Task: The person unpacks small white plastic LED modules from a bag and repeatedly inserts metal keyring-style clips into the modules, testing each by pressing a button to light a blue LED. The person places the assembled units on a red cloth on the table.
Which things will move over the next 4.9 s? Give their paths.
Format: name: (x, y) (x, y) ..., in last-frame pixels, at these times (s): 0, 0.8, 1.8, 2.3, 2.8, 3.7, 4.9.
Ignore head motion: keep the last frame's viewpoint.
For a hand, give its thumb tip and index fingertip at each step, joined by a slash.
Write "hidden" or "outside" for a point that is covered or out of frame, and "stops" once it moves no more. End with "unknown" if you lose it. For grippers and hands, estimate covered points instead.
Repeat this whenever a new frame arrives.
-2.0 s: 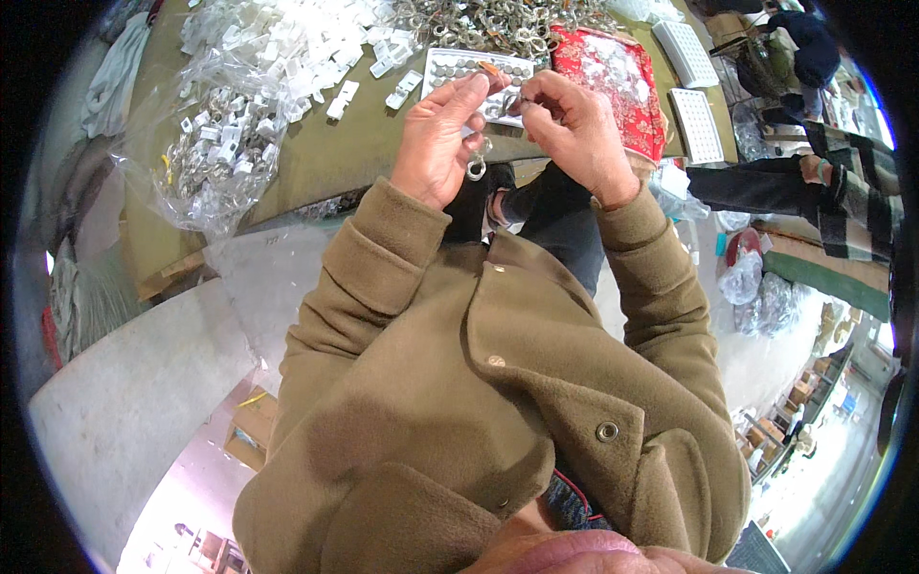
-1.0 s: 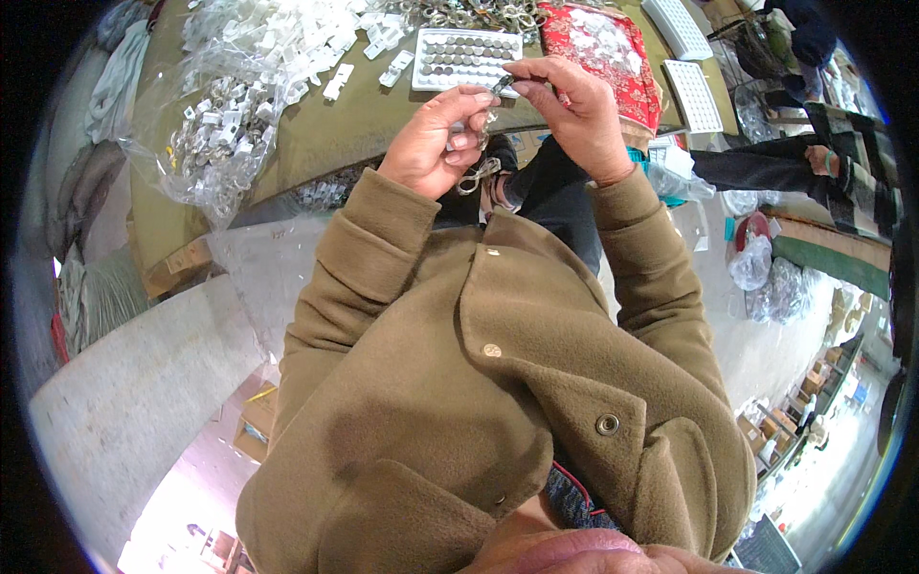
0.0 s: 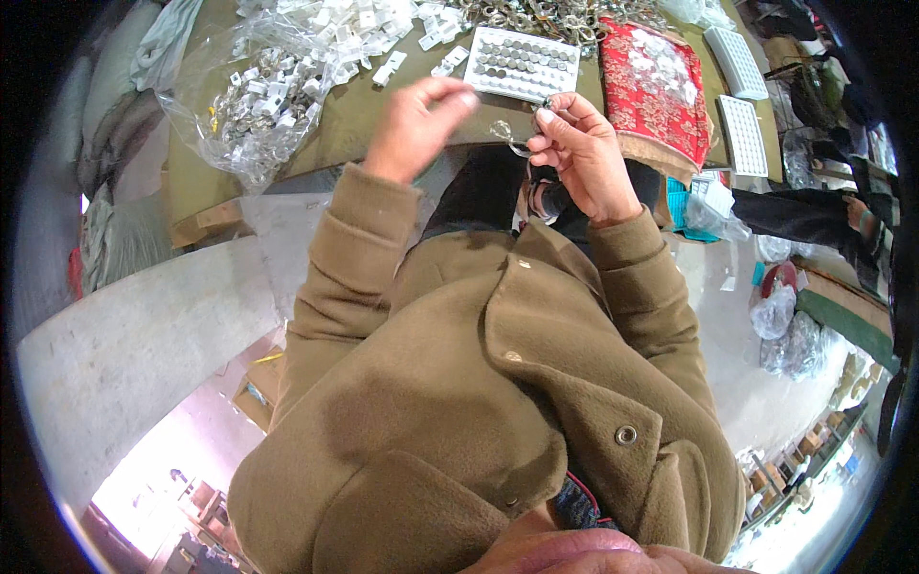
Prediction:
white plastic LED module: (449, 62) (494, 117) (512, 108) (489, 115) (482, 113) (466, 100) (470, 89)
metal keyring clip: (511, 138) (520, 160) (508, 175) (517, 171) (532, 146) (502, 132) hidden
white LED keychain with metal clip: hidden hidden hidden hidden (483, 197) (455, 173) (457, 169)
left hand: (470, 98)/(471, 90) (495, 122)/(504, 104) (497, 124)/(502, 98) (486, 120)/(492, 115) (464, 113)/(484, 110) (463, 112)/(471, 105) (466, 102)/(477, 93)
right hand: (543, 112)/(544, 110) (509, 114)/(511, 110) (514, 127)/(514, 125) (513, 143)/(508, 122) (518, 136)/(526, 126) (509, 73)/(511, 68) (486, 96)/(491, 87)

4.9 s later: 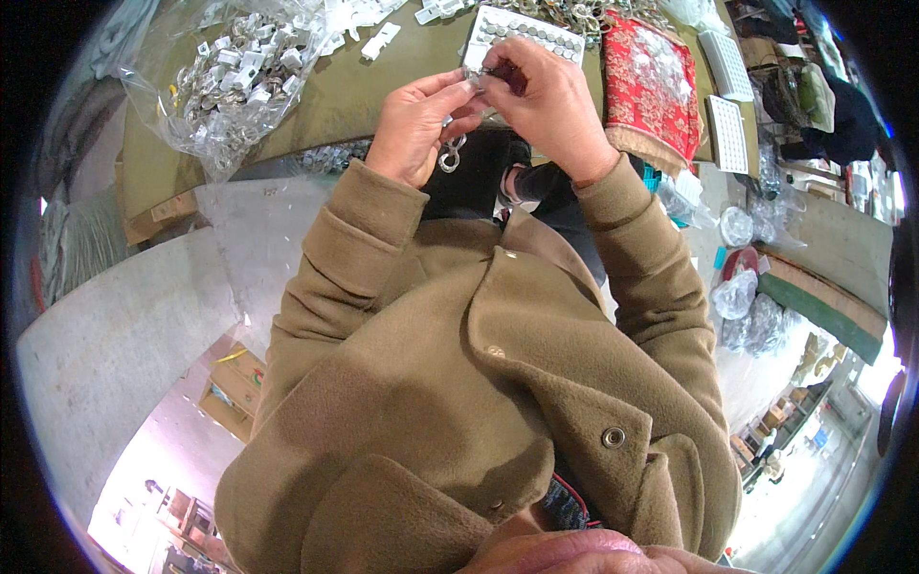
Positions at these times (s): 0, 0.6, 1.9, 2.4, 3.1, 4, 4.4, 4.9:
white plastic LED module: (474, 69) (470, 69) (474, 73) (485, 94) (510, 96) (537, 104) (553, 117) (568, 118)
metal keyring clip: hidden hidden hidden hidden (526, 139) (564, 151) (579, 156) (578, 142)
white LED keychain with metal clip: (451, 154) (456, 156) (460, 162) (470, 159) (495, 174) (520, 198) (534, 193) (537, 192)
left hand: (467, 83)/(476, 74) (457, 86)/(464, 71) (469, 89)/(479, 82) (488, 96)/(484, 77) (491, 92)/(508, 91) (512, 88)/(528, 106) (537, 105)/(558, 115) (558, 110)/(568, 121)
right hand: (492, 78)/(499, 69) (486, 84)/(483, 75) (491, 76)/(490, 64) (503, 88)/(498, 75) (516, 72)/(503, 89) (545, 115)/(542, 86) (631, 112)/(631, 94) (637, 98)/(634, 88)

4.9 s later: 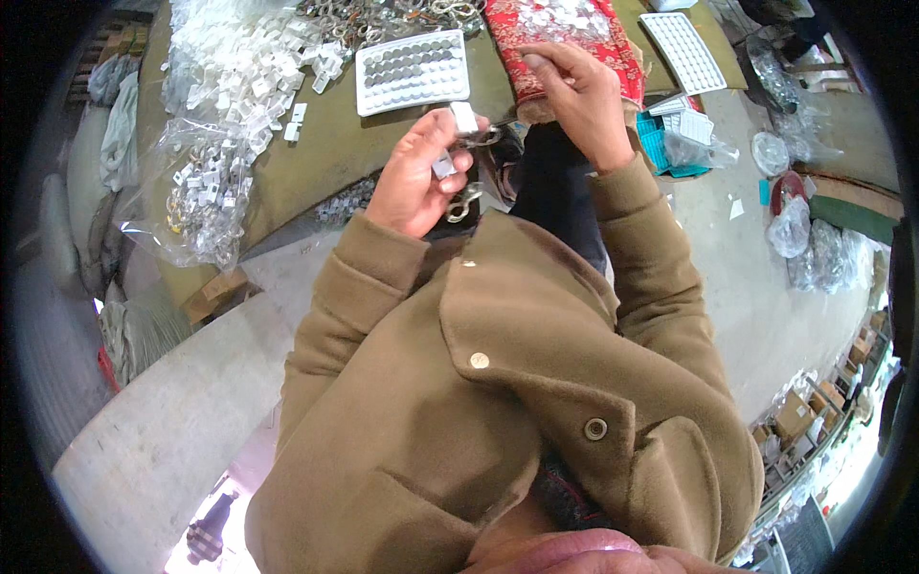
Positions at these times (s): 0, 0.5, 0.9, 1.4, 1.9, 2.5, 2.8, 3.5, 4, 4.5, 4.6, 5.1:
white plastic LED module: (464, 119) (501, 152) (458, 120) (434, 124) (423, 144) (414, 145) hidden hidden hidden hidden hidden hidden
metal keyring clip: (485, 138) (477, 165) (470, 187) (421, 191) (411, 201) (434, 201) hidden hidden hidden hidden hidden hidden
white LED keychain with metal clip: (461, 204) (463, 207) (464, 209) (447, 223) (428, 226) (412, 212) hidden hidden hidden hidden hidden hidden
metal keyring clip: hidden hidden hidden hidden hidden hidden hidden (363, 6) (313, 123) (371, 155) (392, 163) (407, 175)
left hand: (446, 118)/(470, 120) (487, 157)/(495, 143) (431, 113)/(470, 122) (407, 119)/(441, 124) (406, 138)/(426, 145) (398, 119)/(425, 118) (205, 137)/(211, 118) (338, 124)/(354, 108) (317, 127)/(322, 117) (374, 146)/(378, 142) (381, 147)/(387, 137) (390, 145)/(396, 145)
right hand: (532, 61)/(528, 52) (536, 38)/(531, 30) (522, 69)/(506, 63) (456, 112)/(446, 105) (439, 132)/(434, 128) (439, 123)/(429, 111) (414, 38)/(412, 33) (363, 7)/outside (346, 113)/(334, 104) (403, 113)/(391, 102) (410, 118)/(396, 107) (425, 125)/(407, 102)

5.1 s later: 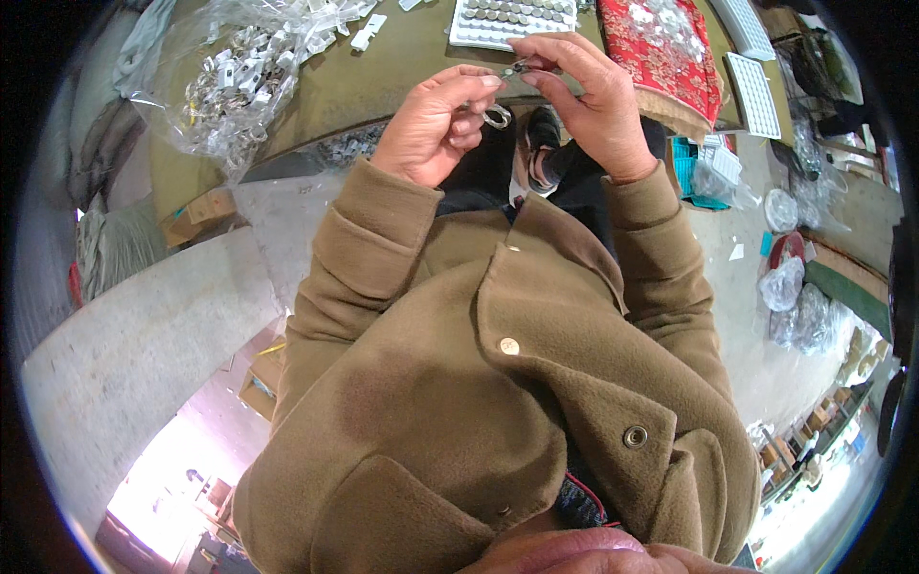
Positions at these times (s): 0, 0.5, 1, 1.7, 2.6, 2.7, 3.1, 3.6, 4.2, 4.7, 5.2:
white plastic LED module: (368, 33) (368, 33) (369, 29) (475, 61) (495, 63) (491, 65) (473, 69) (482, 60) (507, 61) (521, 40) (527, 52)
metal keyring clip: (495, 113) (505, 74) (494, 108) (509, 120) (515, 139) (514, 141) (541, 83) (536, 97) (540, 100) (547, 82) (539, 102)
left hand: (487, 77)/(492, 79) (510, 84)/(506, 82) (384, 42)/(376, 26) (461, 70)/(467, 51) (491, 83)/(489, 68) (490, 82)/(488, 70) (471, 75)/(484, 71) (463, 65)/(483, 63) (509, 71)/(518, 68) (517, 49)/(530, 49) (519, 60)/(530, 56)
right hand: (532, 70)/(525, 40) (522, 73)/(521, 68) (510, 83)/(510, 81) (508, 62)/(503, 61) (508, 85)/(499, 81) (506, 88)/(498, 82) (516, 90)/(515, 72) (523, 77)/(523, 69) (577, 20)/(576, 9) (566, 25)/(564, 15) (545, 55)/(552, 44)

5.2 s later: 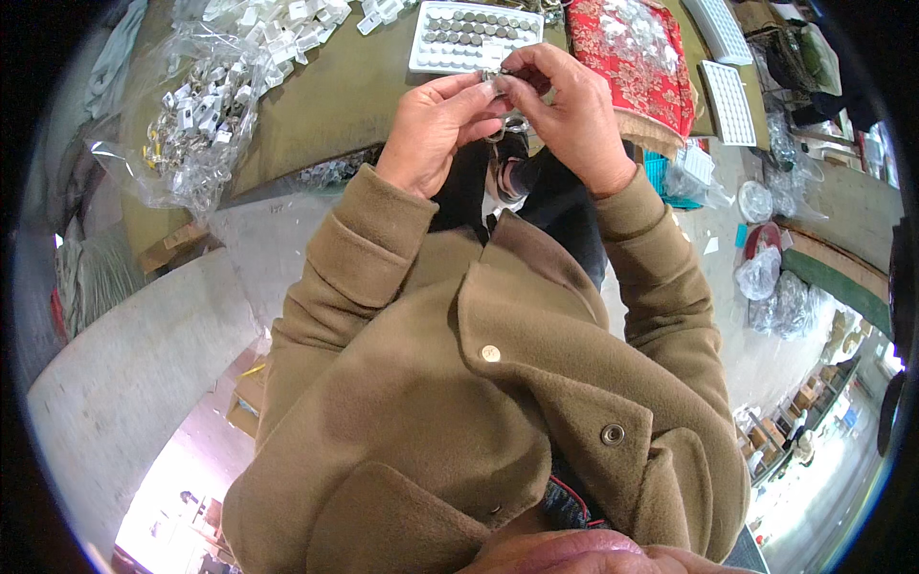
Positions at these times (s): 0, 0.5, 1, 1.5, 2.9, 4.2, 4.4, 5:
white plastic LED module: (491, 76) (490, 83) (459, 86) (471, 76) (514, 111) (571, 105) (569, 106) (555, 113)
metal keyring clip: (504, 129) (503, 138) (487, 130) (498, 125) (521, 161) (554, 161) (554, 165) (537, 171)
left hand: (483, 86)/(495, 79) (476, 101)/(488, 92) (451, 83)/(469, 87) (466, 89)/(479, 83) (486, 105)/(508, 99) (556, 94)/(577, 107) (556, 96)/(576, 110) (542, 104)/(563, 117)
right hand: (510, 81)/(518, 69) (508, 107)/(499, 95) (497, 44)/(492, 34) (496, 78)/(491, 57) (527, 89)/(500, 91) (628, 55)/(630, 42) (603, 45)/(619, 23) (656, 74)/(657, 56)

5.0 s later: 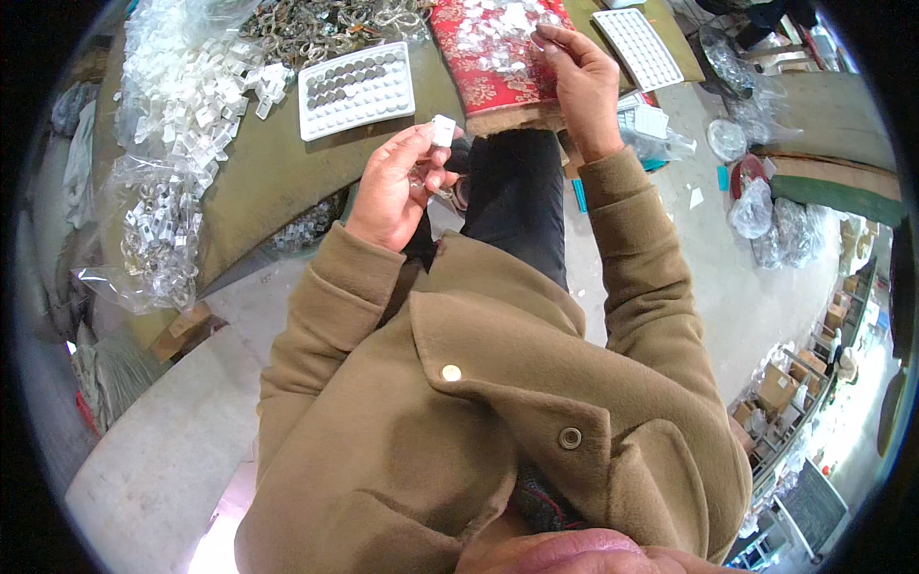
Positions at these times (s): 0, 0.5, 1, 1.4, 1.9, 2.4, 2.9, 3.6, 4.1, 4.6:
white plastic LED module: (442, 131) (441, 139) (430, 139) (431, 140) (434, 124) (417, 126) (401, 122) (378, 131) (374, 169) (383, 165)
metal keyring clip: (442, 192) (438, 197) (435, 199) (437, 203) (438, 194) (427, 195) (410, 190) (403, 188) (406, 204) (412, 198)
metal keyring clip: hidden hidden hidden hidden hidden hidden hidden (412, 3) (439, 18) (442, 11)
left hand: (423, 128)/(454, 131) (420, 134)/(451, 134) (410, 138)/(443, 139) (407, 138)/(441, 139) (411, 122)/(445, 122) (406, 125)/(422, 132) (396, 124)/(406, 132) (384, 125)/(395, 121) (376, 128)/(394, 127) (379, 120)/(404, 107)
right hand: (542, 48)/(539, 30) (493, 65)/(492, 52) (506, 51)/(509, 46) (501, 59)/(498, 55) (460, 107)/(455, 104) (443, 125)/(435, 114) (421, 119)/(415, 109) outside outside (468, 5)/(461, 4)

